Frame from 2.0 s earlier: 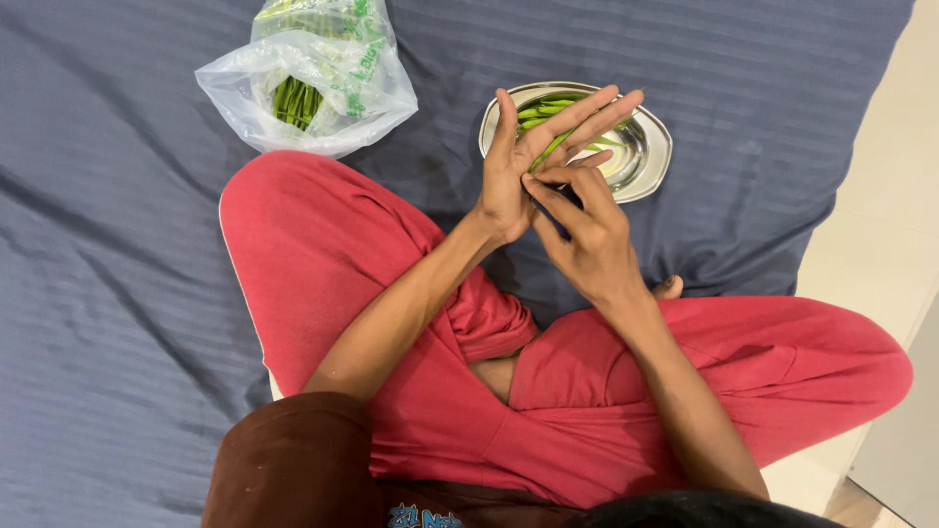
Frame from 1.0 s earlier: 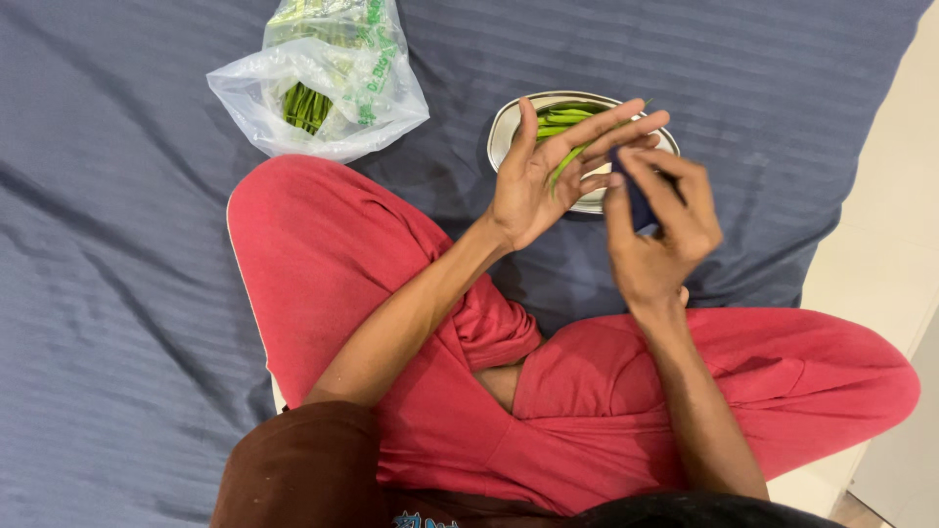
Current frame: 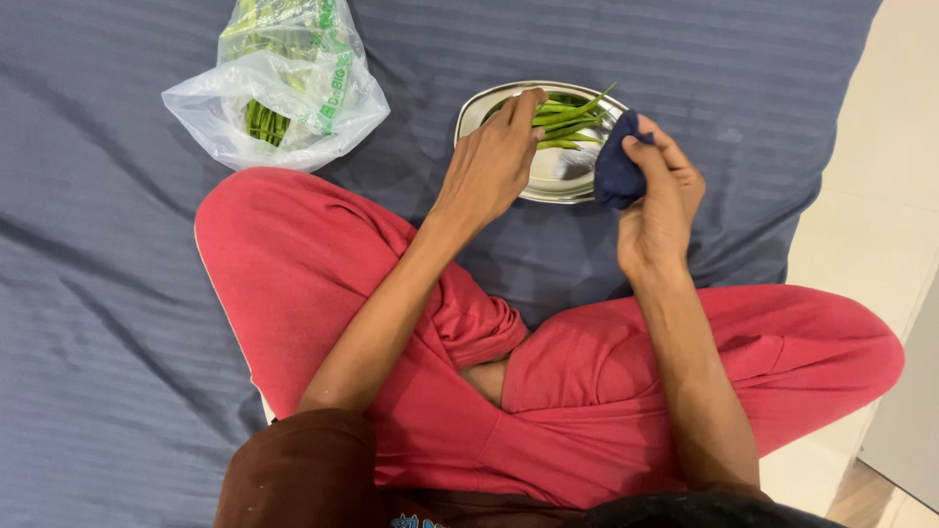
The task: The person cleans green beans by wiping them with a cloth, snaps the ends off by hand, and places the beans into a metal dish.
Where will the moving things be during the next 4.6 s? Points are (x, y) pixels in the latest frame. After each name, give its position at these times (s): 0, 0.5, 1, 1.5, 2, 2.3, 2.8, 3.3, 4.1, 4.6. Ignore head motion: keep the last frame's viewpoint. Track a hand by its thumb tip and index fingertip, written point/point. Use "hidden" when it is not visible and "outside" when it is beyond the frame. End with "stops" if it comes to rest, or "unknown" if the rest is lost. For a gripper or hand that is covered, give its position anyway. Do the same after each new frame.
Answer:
dark blue cloth: (619, 166) (610, 161) (595, 163) (604, 159) (644, 148) (599, 160) (618, 163) (645, 146) (616, 155) (631, 162)
light green bean: (555, 144) (545, 142) (558, 144) (572, 145) (586, 147) (579, 128) (580, 137) (582, 136) (537, 150) (537, 150)
left hand: (537, 132)/(537, 96) (555, 141)/(560, 128) (574, 158)/(586, 112) (577, 156)/(584, 108) (579, 176)/(594, 106) (560, 161)/(568, 83) (571, 162)/(571, 83) (562, 169)/(566, 89) (487, 87)/(492, 57) (255, 97)/(263, 71)
right hand: (632, 143)/(634, 119) (596, 147)/(601, 119) (579, 153)/(575, 121) (581, 149)/(584, 119) (607, 131)/(613, 113) (562, 163)/(557, 141) (589, 141)/(596, 124) (613, 125)/(614, 110) (604, 130)/(609, 123) (655, 131)/(641, 119)

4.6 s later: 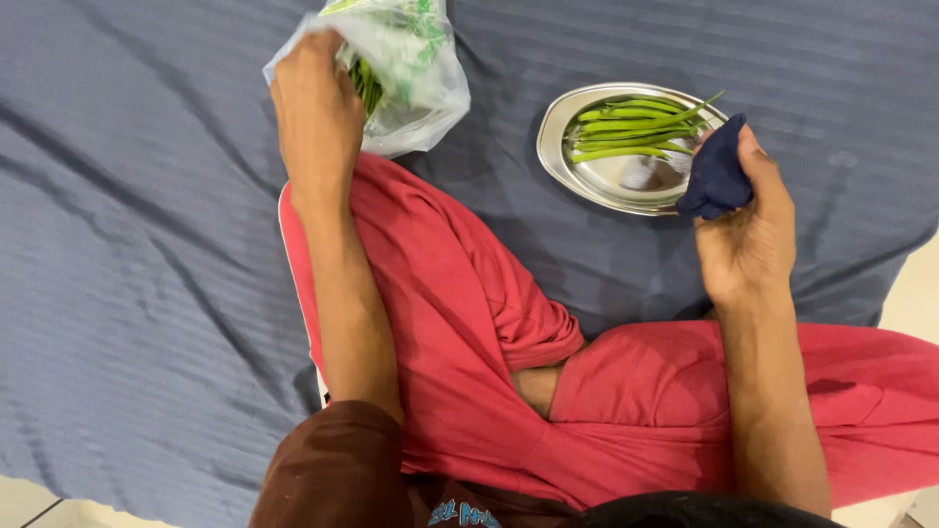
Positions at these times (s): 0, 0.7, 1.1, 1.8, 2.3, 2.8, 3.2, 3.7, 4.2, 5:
dark blue cloth: (717, 175) (688, 183) (686, 185) (713, 178) (685, 167) (637, 192) (684, 167) (628, 195) (646, 177) (644, 198)
clear plastic bag of green beans: (381, 76) (379, 65) (402, 60) (416, 80) stops
long dark green bean: hidden hidden (375, 23) (658, 150) (633, 165) (645, 133) (649, 142) (612, 150) (599, 161) (597, 180)
left hand: (342, 74)/(352, 49) (371, 75)/(351, 50) (363, 36)/(371, 15) (621, 148)/(654, 146) (637, 148)/(666, 133) (627, 133)/(662, 108) (634, 137)/(663, 114) (590, 100)/(664, 106) (600, 106)/(663, 102) (596, 101)/(685, 110)
right hand: (752, 143)/(736, 128) (704, 161)/(698, 127) (703, 165)/(697, 143) (719, 169)/(742, 131) (669, 162)/(684, 129) (621, 189)/(626, 155) (675, 164)/(683, 126) (604, 202)/(603, 156) (621, 187)/(623, 148) (618, 187)/(627, 155)

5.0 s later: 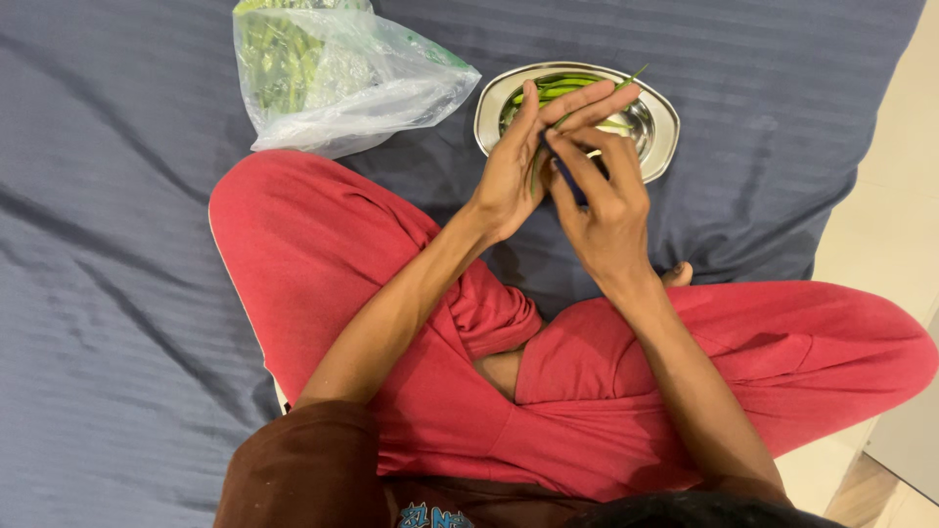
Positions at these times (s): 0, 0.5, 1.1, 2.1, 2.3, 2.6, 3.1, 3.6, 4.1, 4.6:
dark blue cloth: (578, 176) (587, 170) (555, 208) (593, 176) (554, 210) (557, 200) (577, 184) (584, 178) (564, 214) (578, 186)
left hand: (520, 84)/(608, 86) (494, 77)/(592, 81) (492, 75)/(594, 78) (529, 91)/(613, 92) (521, 89)/(597, 81) (536, 102)/(595, 78) (542, 93)/(588, 89) (507, 86)/(613, 93) (522, 94)/(594, 74) (539, 97)/(606, 78)
right hand: (554, 167)/(556, 135) (573, 161)/(571, 126) (533, 203)/(523, 175) (573, 160)/(579, 133) (530, 202)/(528, 174) (537, 195)/(531, 167) (562, 171)/(563, 147) (560, 176)/(553, 136) (539, 216)/(521, 184) (553, 179)/(550, 145)

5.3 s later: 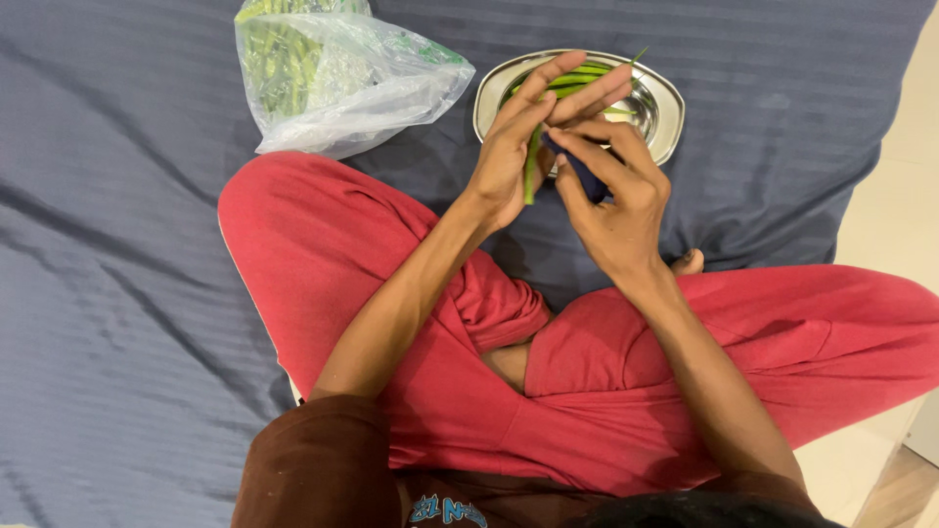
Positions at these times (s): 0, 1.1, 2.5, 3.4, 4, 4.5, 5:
dark blue cloth: (582, 175) (584, 183) (586, 177) (576, 191) (574, 158) (563, 187) (589, 186)
long dark green bean: (531, 164) (536, 153) (522, 138) (523, 147) (530, 178) (524, 174) (517, 145)
left hand: (547, 92)/(582, 59) (524, 70)/(569, 82) (494, 55)/(560, 70) (504, 62)/(575, 76) (539, 79)/(602, 81) (509, 69)/(567, 61) (493, 82)/(525, 109)
right hand: (565, 160)/(560, 128) (563, 168)/(561, 142) (559, 168)/(553, 140) (548, 183)/(537, 152) (558, 168)/(543, 133) (543, 196)/(527, 169) (563, 174)/(548, 153)

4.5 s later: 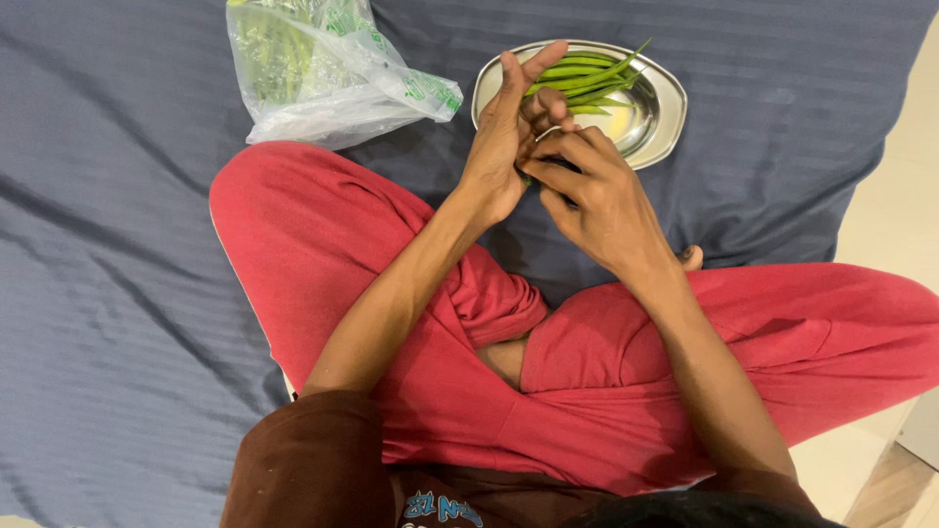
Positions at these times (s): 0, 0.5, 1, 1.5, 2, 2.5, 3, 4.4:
dark blue cloth: (562, 182) (588, 181) (606, 157) (585, 138) (565, 154) (599, 139) (557, 168) (564, 165)
long dark green bean: (522, 169) (516, 139) (532, 122) (548, 146) (539, 119) (530, 125) (532, 115) (536, 130)
left hand: (507, 62)/(566, 54) (490, 76)/(523, 103) (526, 74)/(545, 91) (550, 80)/(572, 93) (536, 75)/(556, 94) (529, 65)/(548, 92) (530, 65)/(547, 87) (547, 75)/(558, 102)
right hand: (542, 191)/(525, 164) (561, 169)/(546, 148) (583, 142)/(578, 109) (567, 151)/(551, 113) (549, 174)/(531, 135) (578, 152)/(558, 120) (545, 188)/(524, 156) (545, 179)/(530, 154)

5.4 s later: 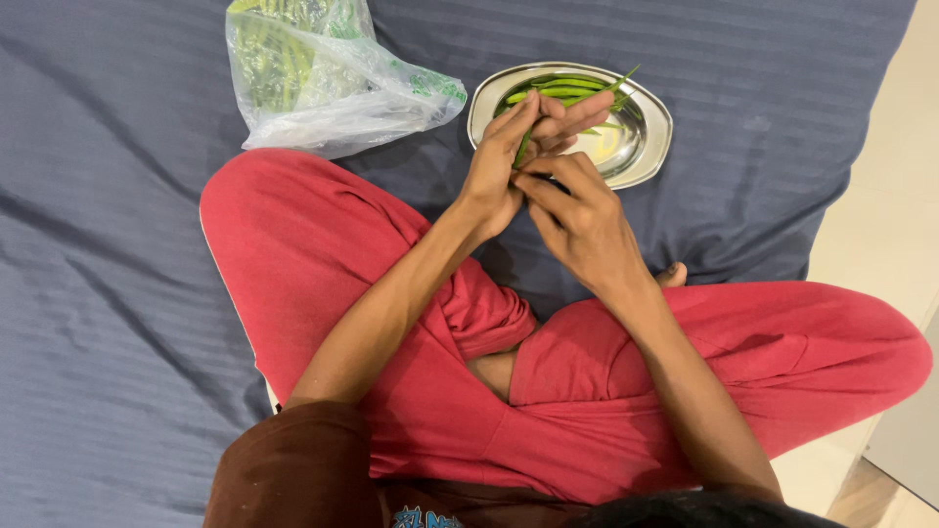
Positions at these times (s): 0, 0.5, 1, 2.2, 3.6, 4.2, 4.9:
dark blue cloth: (552, 191) (585, 170) (549, 204) (555, 174) (580, 146) (560, 181) (552, 200)
long dark green bean: (522, 151) (521, 157) (512, 155) (514, 174) (542, 167) (525, 159) (515, 151)
left hand: (528, 93)/(556, 117) (518, 90)/(547, 132) (507, 83)/(534, 131) (515, 84)/(559, 124) (520, 88)/(614, 102) (490, 79)/(599, 86) (510, 90)/(568, 86)
right hand: (531, 201)/(517, 177) (562, 167)/(549, 135) (529, 203)/(512, 181) (534, 184)/(523, 154) (571, 149)/(571, 121) (533, 175)/(529, 155) (522, 189)/(522, 168)

